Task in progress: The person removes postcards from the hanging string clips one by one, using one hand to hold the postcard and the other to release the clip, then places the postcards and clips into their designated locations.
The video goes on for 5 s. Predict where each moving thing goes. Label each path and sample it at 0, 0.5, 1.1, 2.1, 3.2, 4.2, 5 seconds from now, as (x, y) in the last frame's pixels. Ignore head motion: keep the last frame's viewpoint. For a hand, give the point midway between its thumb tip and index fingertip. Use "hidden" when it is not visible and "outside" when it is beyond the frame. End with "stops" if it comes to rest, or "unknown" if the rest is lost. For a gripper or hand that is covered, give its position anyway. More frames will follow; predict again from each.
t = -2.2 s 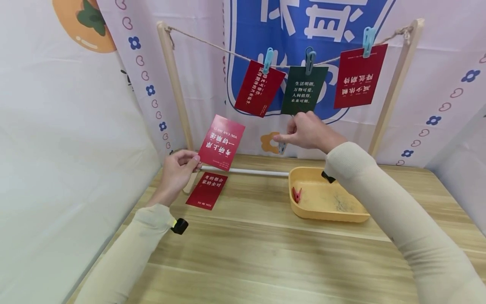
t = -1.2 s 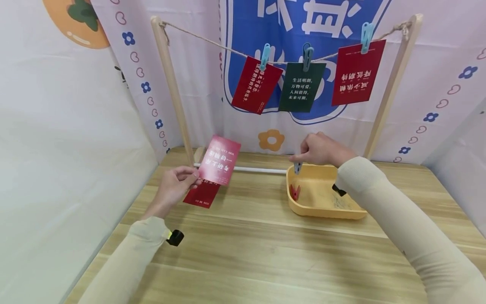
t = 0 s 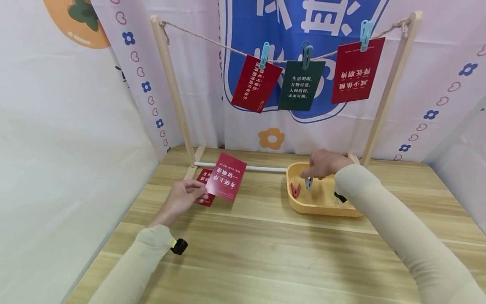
red postcard with large white lettering: (226, 177) (229, 184) (229, 188) (231, 191) stops
left hand: (200, 188) (203, 193) (204, 196) (205, 202) (208, 203) (208, 205) (213, 192)
right hand: (300, 176) (304, 181) (306, 185) (303, 184) (298, 183) (300, 184) (298, 173)

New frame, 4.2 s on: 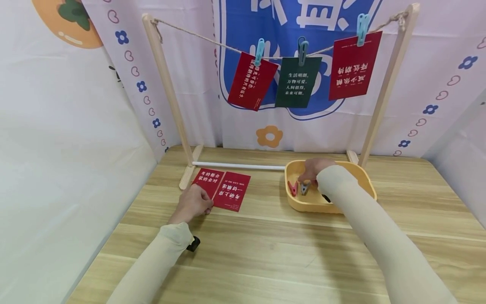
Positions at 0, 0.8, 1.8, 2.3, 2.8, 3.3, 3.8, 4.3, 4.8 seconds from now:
left hand: (206, 205) (210, 191) (213, 175) (214, 164) (214, 154) (216, 144) (215, 136) (212, 127) (212, 116)
right hand: (299, 182) (296, 171) (280, 153) (277, 140) (271, 131) (269, 121) (265, 109) (264, 96) (262, 83)

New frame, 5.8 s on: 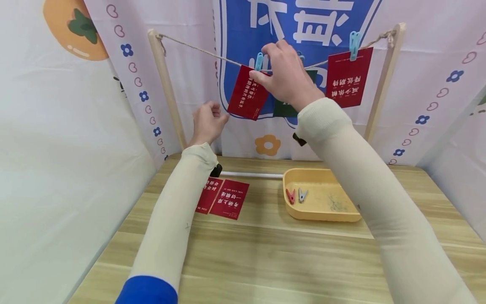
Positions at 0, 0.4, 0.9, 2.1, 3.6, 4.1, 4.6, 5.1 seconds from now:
right hand: (250, 63) (251, 57) (250, 59) (251, 60) (258, 47) (251, 52) (248, 55) (248, 62)

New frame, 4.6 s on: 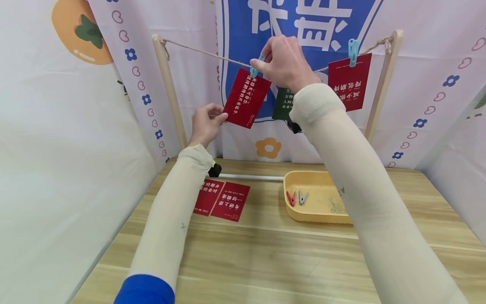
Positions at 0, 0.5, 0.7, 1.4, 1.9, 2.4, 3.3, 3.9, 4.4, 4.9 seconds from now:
red postcard with two long text lines: (247, 99) (248, 104) (248, 104) (250, 108) (250, 112) (250, 118) (250, 130) (248, 140) (249, 150) (250, 157)
light blue clothespin: (256, 68) (257, 75) (258, 78) (264, 92) (268, 102) (273, 111) (283, 127) (289, 139) (294, 147) (300, 158)
left hand: (220, 113) (221, 118) (222, 119) (225, 123) (225, 126) (226, 133) (225, 144) (222, 154) (223, 161) (225, 167)
right hand: (250, 59) (250, 67) (251, 71) (258, 85) (263, 94) (269, 103) (279, 121) (284, 133) (289, 142) (294, 155)

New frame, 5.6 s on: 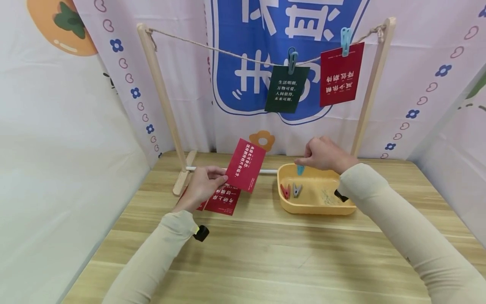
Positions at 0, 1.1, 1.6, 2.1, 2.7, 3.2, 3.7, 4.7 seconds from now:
red postcard with two long text lines: (245, 165) (247, 184) (251, 189) (250, 195) (253, 197) (253, 199) stops
light blue clothespin: (301, 168) (309, 186) (309, 190) stops
left hand: (221, 175) (225, 191) (228, 196) (229, 200) (232, 203) (231, 208) stops
right hand: (295, 165) (301, 179) (302, 182) stops

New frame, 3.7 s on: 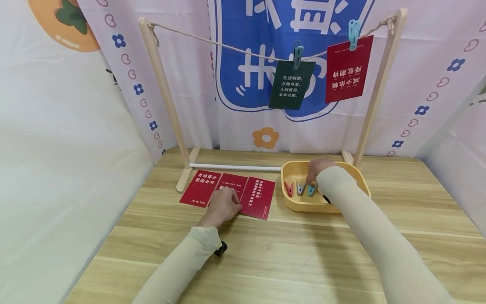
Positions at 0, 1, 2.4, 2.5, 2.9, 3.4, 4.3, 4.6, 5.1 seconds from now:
left hand: (234, 206) (233, 208) (240, 187) (239, 185) (233, 173) (237, 152) (251, 129) (251, 126) (249, 118)
right hand: (305, 181) (307, 182) (299, 156) (298, 153) (298, 143) (297, 124) (297, 92) (294, 83) (295, 62)

